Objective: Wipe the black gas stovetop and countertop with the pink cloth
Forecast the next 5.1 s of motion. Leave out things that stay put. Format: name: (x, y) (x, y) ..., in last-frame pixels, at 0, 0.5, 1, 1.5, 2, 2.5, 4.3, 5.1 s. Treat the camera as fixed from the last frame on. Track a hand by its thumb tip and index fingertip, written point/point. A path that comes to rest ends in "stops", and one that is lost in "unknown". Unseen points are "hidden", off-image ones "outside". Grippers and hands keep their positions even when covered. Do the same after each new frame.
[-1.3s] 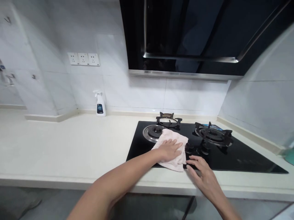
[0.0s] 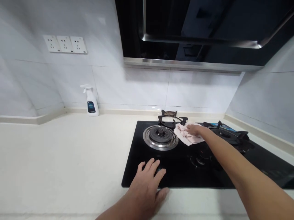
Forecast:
pink cloth: hidden (184, 146) (189, 176) (246, 183) (220, 150) hidden (268, 165) (190, 192)
left hand: (167, 190)/(167, 172) (168, 191)/(165, 162) (168, 192)/(164, 162) (168, 192)/(164, 171) (168, 190)/(165, 172) (166, 187)/(165, 172) (164, 181)/(165, 169) (161, 182)/(162, 168)

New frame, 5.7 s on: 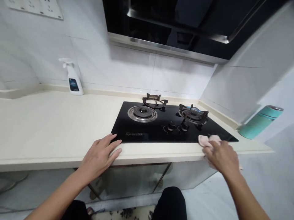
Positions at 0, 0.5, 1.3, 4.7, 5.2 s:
pink cloth: (209, 144) (133, 148) (156, 132) (44, 159) (88, 163)
left hand: (120, 150)/(121, 141) (115, 152)/(116, 137) (140, 141)/(140, 130) (25, 180)/(30, 160) (88, 175)/(97, 158)
right hand: (208, 146)/(209, 142) (125, 157)/(126, 152) (179, 131)/(178, 130) unknown

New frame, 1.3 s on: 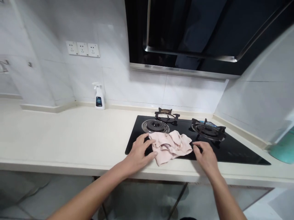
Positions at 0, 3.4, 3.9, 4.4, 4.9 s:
pink cloth: (170, 146) (75, 164) (108, 171) (168, 175) (164, 171)
left hand: (155, 153)/(155, 143) (60, 181)/(65, 163) (108, 184)/(116, 168) (177, 192)/(181, 169) (132, 156)/(136, 148)

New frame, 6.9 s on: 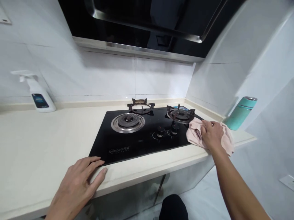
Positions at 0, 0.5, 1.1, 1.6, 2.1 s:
pink cloth: (208, 135) (193, 148) (129, 155) (106, 166) (125, 157)
left hand: (106, 171)/(105, 162) (104, 171)/(105, 162) (96, 170)/(91, 155) (109, 181)/(109, 159) (137, 164)/(134, 147)
right hand: (201, 127)/(201, 124) (182, 140)/(181, 138) (103, 158)/(107, 155) (119, 172)/(111, 160) (143, 153)/(143, 142)

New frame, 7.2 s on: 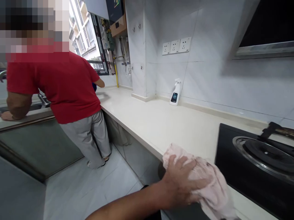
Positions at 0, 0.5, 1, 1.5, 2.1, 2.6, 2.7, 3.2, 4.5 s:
pink cloth: (200, 180) (172, 162) (145, 140) (246, 218) outside outside hidden outside (271, 201)
left hand: (201, 198)/(207, 181) (161, 164)/(164, 157) (145, 146)/(147, 135) outside/(243, 207) (240, 211)/(258, 203) (221, 167)/(218, 162) (222, 170)/(219, 164) (221, 171)/(220, 165) (214, 162)/(213, 153)

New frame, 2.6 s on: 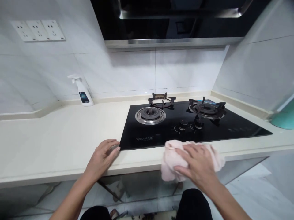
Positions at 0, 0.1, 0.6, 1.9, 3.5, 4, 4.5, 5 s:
pink cloth: (188, 160) (206, 158) (191, 148) (143, 148) (181, 120) (170, 116) hidden hidden
left hand: (120, 148)/(121, 144) (121, 149)/(122, 145) (121, 151)/(122, 146) (114, 148)/(115, 140) (120, 149)/(120, 145) (119, 150)/(120, 146) (120, 152)/(122, 147) (130, 137)/(129, 130)
right hand: (175, 165)/(176, 151) (199, 157)/(197, 148) (182, 143)/(183, 136) (134, 164)/(125, 152) (181, 119)/(181, 116) (165, 111)/(167, 109) unknown

